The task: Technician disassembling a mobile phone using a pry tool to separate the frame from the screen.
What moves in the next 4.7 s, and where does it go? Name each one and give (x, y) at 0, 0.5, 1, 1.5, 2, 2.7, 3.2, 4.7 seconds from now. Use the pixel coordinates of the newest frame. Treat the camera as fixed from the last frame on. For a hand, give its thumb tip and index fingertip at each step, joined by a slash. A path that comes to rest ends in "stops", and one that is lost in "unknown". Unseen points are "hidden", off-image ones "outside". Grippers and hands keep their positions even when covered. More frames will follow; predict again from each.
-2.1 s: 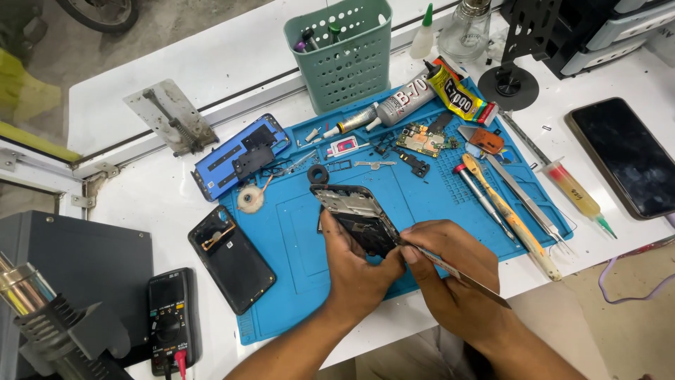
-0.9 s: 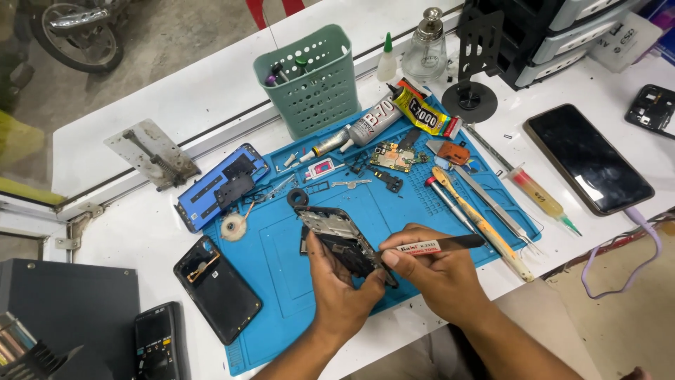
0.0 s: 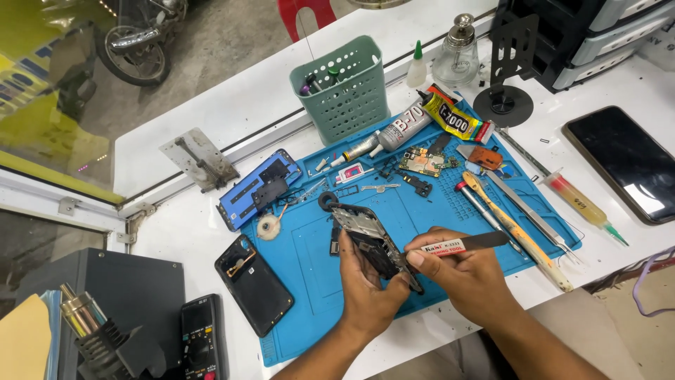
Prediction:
phone frame with screen: (376, 245) (376, 245) (376, 245) (369, 242) (367, 230) (377, 235) stops
black phone battery: (372, 255) (373, 255) (372, 253) (368, 250) (370, 241) (377, 245) stops
flat metal pry tool with red and white label: (454, 245) (455, 245) (454, 246) (454, 279) (462, 271) (463, 244) (456, 246) (467, 272)
left hand: (402, 270)/(356, 221) (402, 272)/(353, 221) (401, 272)/(349, 224) (401, 264)/(357, 221) (402, 255)/(357, 208) (409, 262)/(357, 213) (404, 266)/(358, 215) (404, 266)/(353, 205)
right hand: (412, 255)/(407, 254) (412, 255)/(405, 254) (411, 256)/(404, 254) (414, 270)/(405, 255) (419, 260)/(410, 246) (423, 251)/(413, 248) (416, 254)/(408, 254) (421, 262)/(413, 254)

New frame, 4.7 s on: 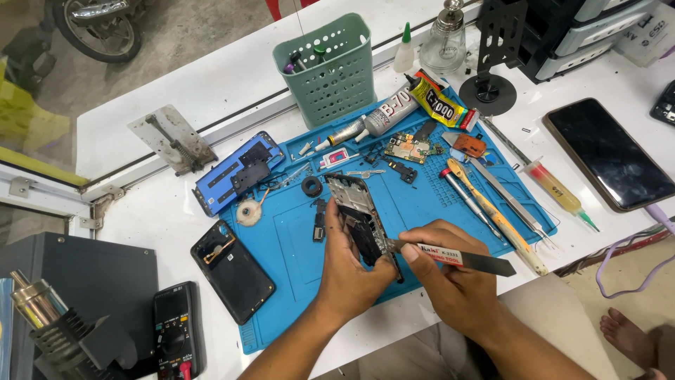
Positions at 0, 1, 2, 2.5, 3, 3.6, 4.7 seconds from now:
phone frame with screen: (364, 223) (370, 224) (354, 220) (339, 221) (341, 223) (341, 224) (360, 224)
flat metal pry tool with red and white label: (451, 256) (453, 239) (525, 212) (533, 200) (508, 196) (505, 192) (515, 198)
left hand: (388, 252)/(337, 190) (397, 257)/(343, 193) (369, 242)/(342, 193) (352, 234)/(328, 190) (351, 245)/(334, 194) (353, 239)/(331, 193) (376, 251)/(352, 195)
right hand: (407, 247)/(398, 239) (409, 239)/(401, 234) (475, 211)/(471, 194) (526, 227)/(537, 187) (536, 215)/(529, 189) (533, 210)/(526, 198) (400, 270)/(388, 227)

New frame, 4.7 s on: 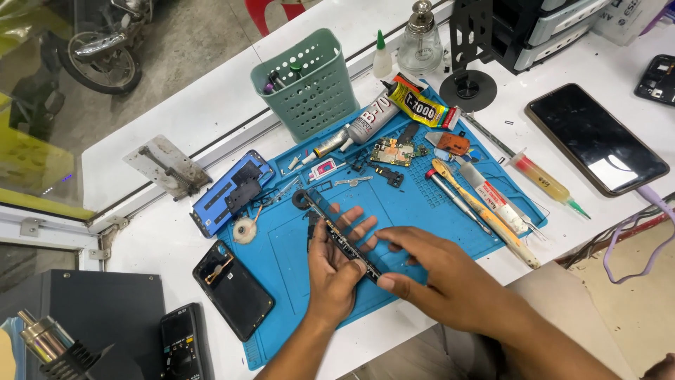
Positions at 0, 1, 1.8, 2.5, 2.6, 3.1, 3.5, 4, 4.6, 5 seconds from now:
phone frame with screen: (347, 234) (360, 237) stops
left hand: (364, 261)/(338, 206) (371, 265)/(354, 211) (371, 266)/(360, 216) (368, 275)/(363, 216) (367, 276)/(362, 216) (367, 276)/(361, 214) stops

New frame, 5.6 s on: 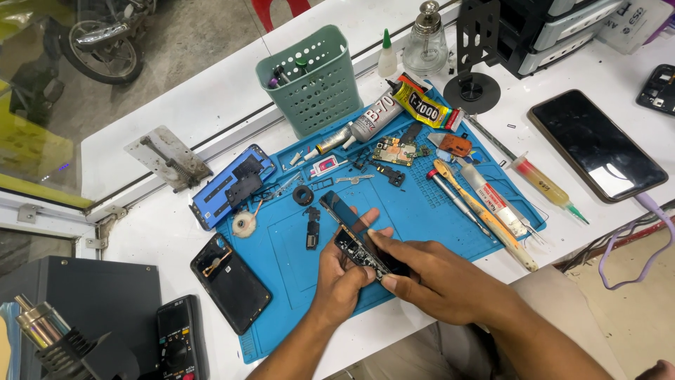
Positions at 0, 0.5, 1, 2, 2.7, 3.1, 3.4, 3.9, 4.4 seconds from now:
phone frame with screen: (366, 236) (367, 237) (368, 237) (368, 231) (371, 227) (375, 226) (375, 226) (380, 224) (384, 223)
left hand: (370, 274)/(360, 210) (370, 275)/(360, 210) (370, 274)/(360, 209) (367, 275)/(365, 209) (366, 277)/(377, 213) (366, 276)/(378, 214) (369, 277)/(377, 215) (369, 274)/(373, 222) (369, 275)/(367, 213)
right hand: (384, 280)/(364, 236) (385, 278)/(365, 236) (386, 276)/(364, 237) (393, 268)/(364, 232) (400, 263)/(365, 234) (402, 260)/(366, 241) (406, 258)/(372, 244) (411, 255)/(378, 246) (417, 254)/(382, 240)

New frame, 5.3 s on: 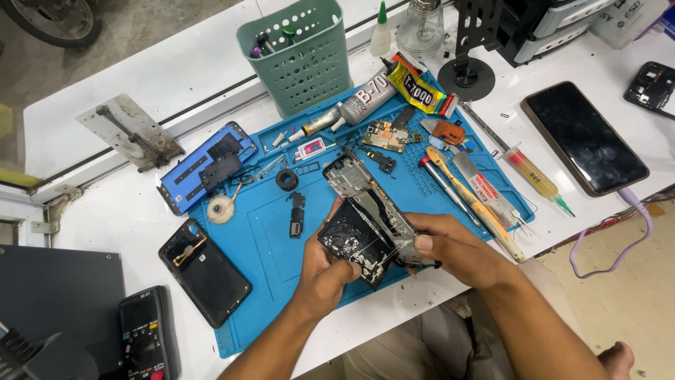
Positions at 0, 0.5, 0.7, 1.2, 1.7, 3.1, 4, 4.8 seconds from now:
phone frame with screen: (380, 209) (383, 209) (384, 208) (387, 207) (373, 207) (377, 202) (401, 200) (377, 207)
left hand: (357, 267)/(346, 194) (358, 269)/(346, 195) (355, 270)/(347, 196) (357, 271)/(346, 196) (363, 257)/(371, 207) (376, 244)/(379, 220) (367, 248)/(369, 220) (375, 226)/(368, 214)
right hand: (416, 239)/(381, 234) (420, 235)/(386, 240) (420, 235)/(380, 234) (425, 234)/(390, 245) (402, 243)/(367, 210) (407, 235)/(372, 206) (441, 233)/(395, 230) (416, 249)/(383, 215)

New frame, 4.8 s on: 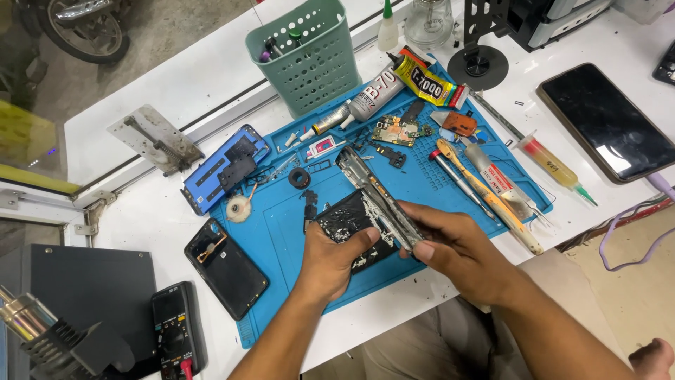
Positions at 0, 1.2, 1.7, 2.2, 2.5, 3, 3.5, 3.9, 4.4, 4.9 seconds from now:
phone frame with screen: (383, 202) (424, 165) (427, 166) (413, 175) (405, 179) (415, 169) (416, 167) (414, 167) (409, 174) (403, 181)
black phone battery: (355, 229) (340, 218) (347, 216) (332, 212) (336, 214) (352, 216) (349, 213) (360, 212) (351, 216) (348, 219)
left hand: (382, 220)/(375, 209) (339, 204)/(351, 191) (331, 200)/(357, 192) (361, 219)/(355, 200) (365, 223)/(357, 202) (379, 239)/(374, 201) (373, 238)/(382, 203) (372, 250)/(382, 197) (368, 252)/(381, 212) (379, 239)/(375, 209)
right hand: (422, 241)/(389, 209) (460, 202)/(416, 200) (460, 201)/(415, 192) (445, 207)/(406, 197) (434, 212)/(398, 197) (445, 210)/(403, 178) (445, 204)/(406, 172) (444, 201)/(406, 171) (444, 203)/(402, 180) (436, 207)/(396, 188)

